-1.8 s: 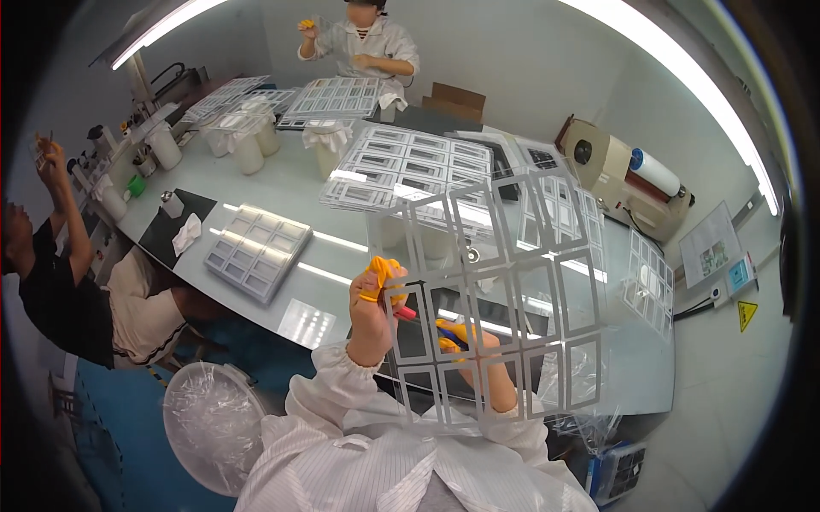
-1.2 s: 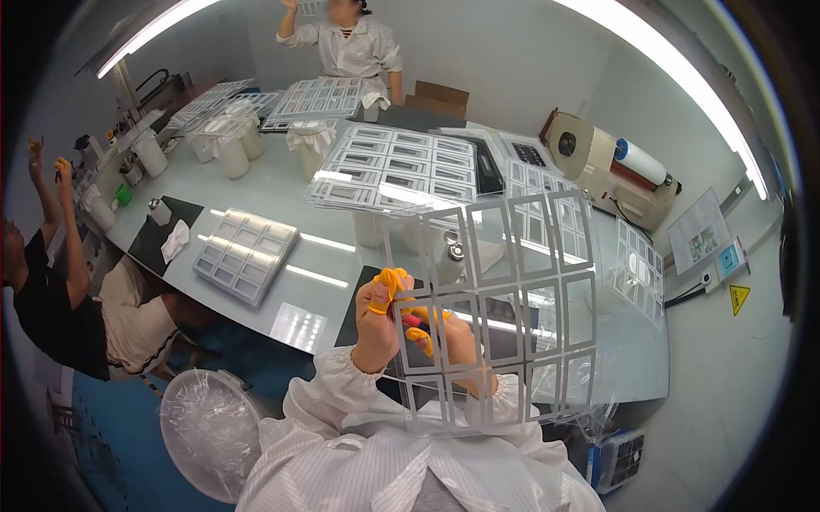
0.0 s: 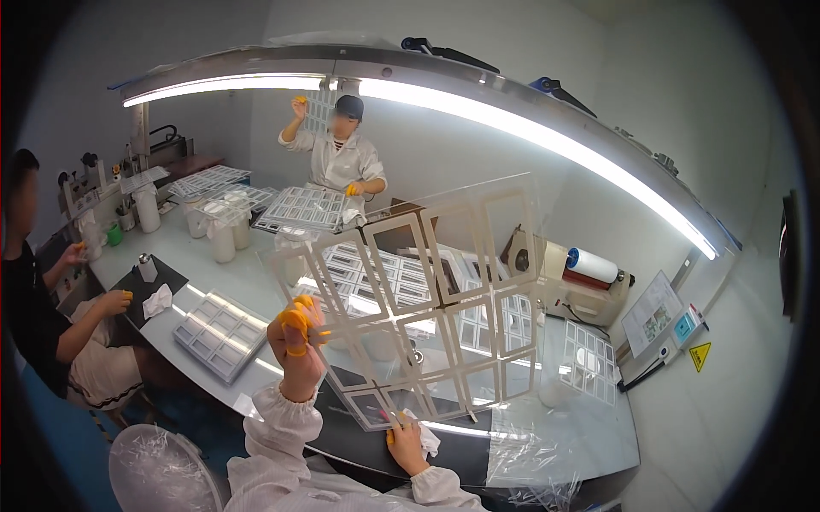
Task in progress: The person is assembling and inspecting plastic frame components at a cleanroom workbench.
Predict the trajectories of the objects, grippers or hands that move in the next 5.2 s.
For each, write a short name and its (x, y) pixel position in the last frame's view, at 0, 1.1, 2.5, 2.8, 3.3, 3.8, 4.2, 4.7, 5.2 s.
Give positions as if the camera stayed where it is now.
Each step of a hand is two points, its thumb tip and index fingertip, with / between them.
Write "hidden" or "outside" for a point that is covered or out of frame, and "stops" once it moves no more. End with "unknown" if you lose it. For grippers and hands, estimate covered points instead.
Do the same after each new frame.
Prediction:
clear plastic sheet with white frame grid: (410, 305) (358, 381) (502, 364) (514, 332) (509, 329) stops
left hand: (293, 332)/(311, 330) (267, 360)/(277, 356) (367, 408)/(377, 416) (369, 419)/(377, 427) (368, 414)/(374, 421) (378, 416)/(385, 421) (374, 416)/(382, 422) unknown
right hand: (391, 432)/(392, 415) (391, 441)/(392, 427) (530, 416)/(519, 415) (536, 378)/(530, 376) (525, 370)/(519, 369) (527, 370)/(518, 371) (529, 369)/(520, 372) (531, 368)/(523, 374) (503, 394)/(488, 400)

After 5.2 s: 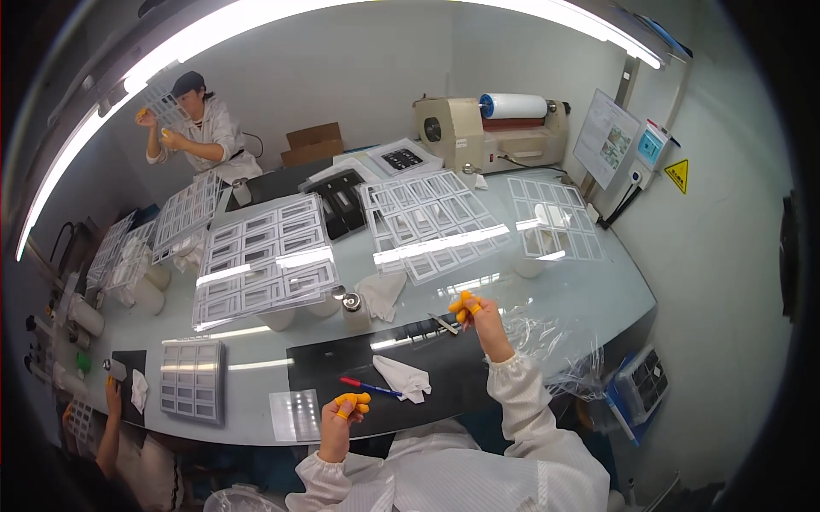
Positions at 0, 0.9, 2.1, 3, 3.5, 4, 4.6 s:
clear plastic sheet with white frame grid: (191, 380) (191, 380) (191, 380) (191, 380) (192, 376) (208, 396) (228, 412)
left hand: (347, 398)/(360, 397) (319, 510)/(319, 505) outside (218, 406)/(208, 393) (219, 409)/(211, 397) (254, 436)/(252, 419) (259, 443)/(259, 432)
right hand: (468, 297)/(455, 310) (393, 402)/(393, 404) (388, 398)/(388, 398) (392, 413)/(383, 407) (390, 412)/(380, 407) (389, 407)/(383, 403) (383, 408)/(376, 403)

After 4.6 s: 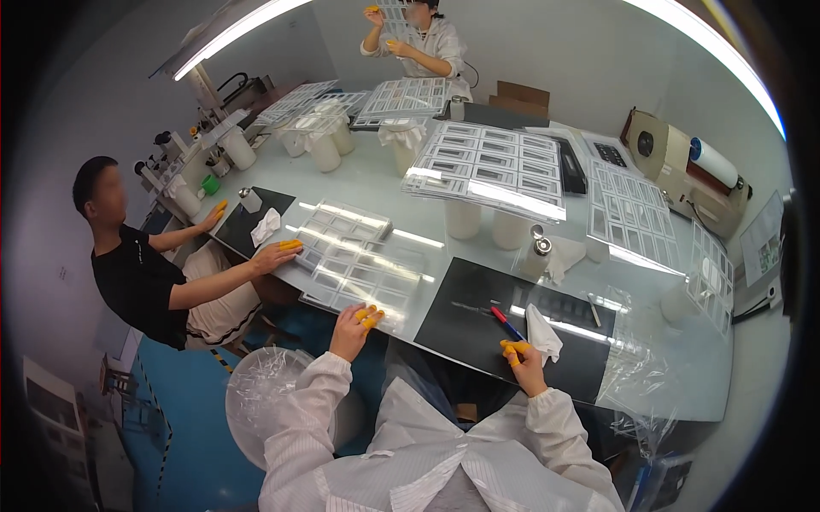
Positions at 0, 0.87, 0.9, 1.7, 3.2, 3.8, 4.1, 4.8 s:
clear plastic sheet with white frame grid: (363, 284) (418, 337) (418, 336) (493, 395) (503, 409) (502, 404) (496, 401) (510, 398)
left hand: (371, 327)/(379, 316) (424, 422)/(424, 414) (415, 416)/(415, 408) (427, 339)/(456, 320) (457, 390)/(472, 392) (453, 362)/(469, 371) (450, 362)/(464, 371) (462, 356)/(475, 365)
right hand: (507, 355)/(505, 347) (405, 375)/(391, 357) (403, 374)/(389, 357) (561, 384)/(554, 373) (485, 375)/(484, 359) (480, 335)/(478, 319) (478, 354)/(472, 338) (505, 397)/(500, 388)

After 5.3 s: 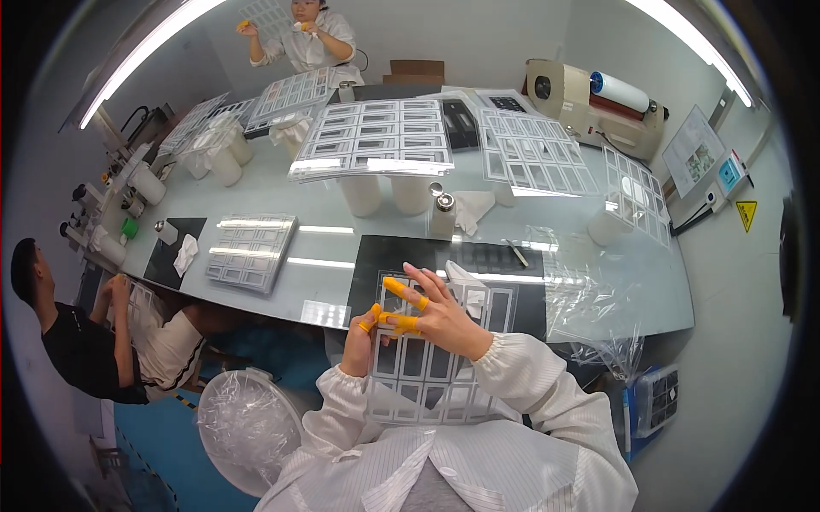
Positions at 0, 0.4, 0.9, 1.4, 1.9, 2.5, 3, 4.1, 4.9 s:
clear plastic sheet with white frame grid: (439, 349) (367, 353) (299, 348) (273, 317) (309, 342) (459, 346) (444, 330) (343, 311) (418, 310)
clear protective film: hidden (376, 379) (468, 346) (626, 340) (601, 317) (601, 317) (601, 317) hidden hidden
clear protective film: hidden hidden hidden hidden hidden hidden (455, 325) (597, 312) (592, 320)
left hand: (370, 310)/(390, 316) (292, 331)/(308, 333) (238, 338)/(248, 333) (224, 329)/(230, 330) (231, 339)/(240, 336) (381, 321)/(398, 325) (351, 326)/(364, 322) (256, 328)/(264, 313) (314, 313)/(326, 303)
right hand: (410, 332)/(391, 323) (416, 401)/(399, 399) (540, 409)/(524, 408) (642, 330)/(652, 326) (624, 316)/(642, 305) (453, 306)/(433, 303) (516, 306)/(494, 313) (602, 335)/(616, 323) (534, 348)/(515, 349)

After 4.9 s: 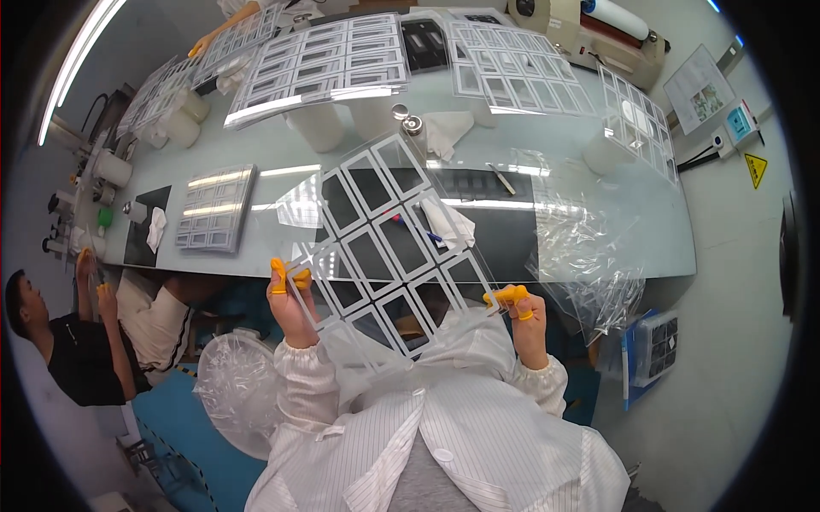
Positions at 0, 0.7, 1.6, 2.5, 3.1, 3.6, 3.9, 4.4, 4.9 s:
clear plastic sheet with white frame grid: (382, 256) (412, 280) (407, 275) (289, 287) (286, 275) (317, 264) (313, 261) (307, 266) (314, 257)
white wiping cloth: (448, 224) (448, 224) (448, 224) (441, 221) (436, 217) (424, 136) (415, 132) (417, 130) (411, 231)
left hand: (270, 272)/(282, 258) (286, 263)/(309, 263) (288, 261)/(309, 257) (205, 334)/(207, 319) (206, 321)/(210, 305) (226, 297)/(233, 283) (222, 293)/(235, 280) (219, 300)/(228, 287) (221, 289)/(235, 275)
right hand: (523, 296)/(501, 295) (548, 304)/(527, 300) (541, 292)/(523, 289) (431, 209)/(436, 200) (453, 200)/(450, 192) (427, 131)/(432, 122) (423, 140)/(421, 124) (424, 138)/(421, 125) (425, 244)/(407, 221)

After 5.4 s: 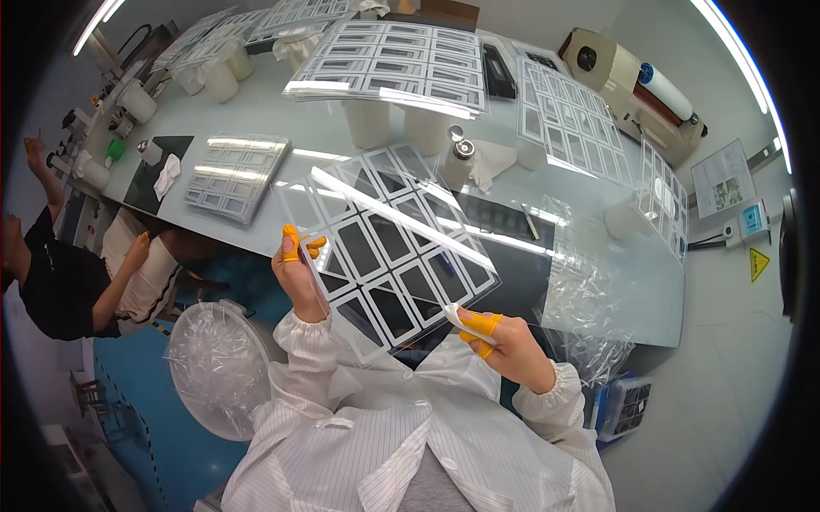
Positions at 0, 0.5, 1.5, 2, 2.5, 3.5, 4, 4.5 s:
clear plastic sheet with white frame grid: (388, 250) (389, 252) (374, 247) (410, 244) (423, 254) outside outside hidden
white wiping cloth: (464, 320) (466, 314) (440, 348) (498, 307) (527, 299) (480, 194) (476, 210) (465, 155)
left hand: (281, 233)/(302, 229) (282, 238)/(304, 233) (272, 252)/(291, 245) (318, 281)/(335, 276) (342, 325)/(362, 316) (221, 76)/(243, 41) (235, 32)/(264, 10) (185, 29)/(226, 2)
right hand: (473, 344)/(460, 317) (469, 338)/(462, 306) (442, 358)/(437, 348) (489, 309)/(487, 299) (521, 305)/(514, 286) (477, 189)/(480, 180) (497, 188)/(487, 187) (467, 161)/(471, 148)

